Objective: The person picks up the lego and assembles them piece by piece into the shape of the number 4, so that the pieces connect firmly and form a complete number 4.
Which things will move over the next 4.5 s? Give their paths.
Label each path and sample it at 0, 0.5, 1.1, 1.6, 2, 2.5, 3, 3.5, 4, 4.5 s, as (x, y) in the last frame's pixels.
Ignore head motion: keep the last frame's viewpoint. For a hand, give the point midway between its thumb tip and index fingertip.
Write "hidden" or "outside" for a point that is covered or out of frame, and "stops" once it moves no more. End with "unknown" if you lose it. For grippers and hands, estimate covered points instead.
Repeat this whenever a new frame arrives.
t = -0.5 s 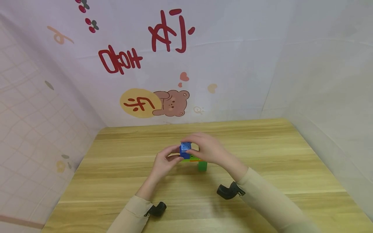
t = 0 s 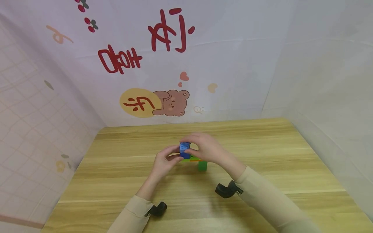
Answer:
right hand: (182, 148) (182, 150) (183, 150) (183, 149) (195, 144) (206, 147) (208, 152) (208, 153) (209, 152) (210, 151)

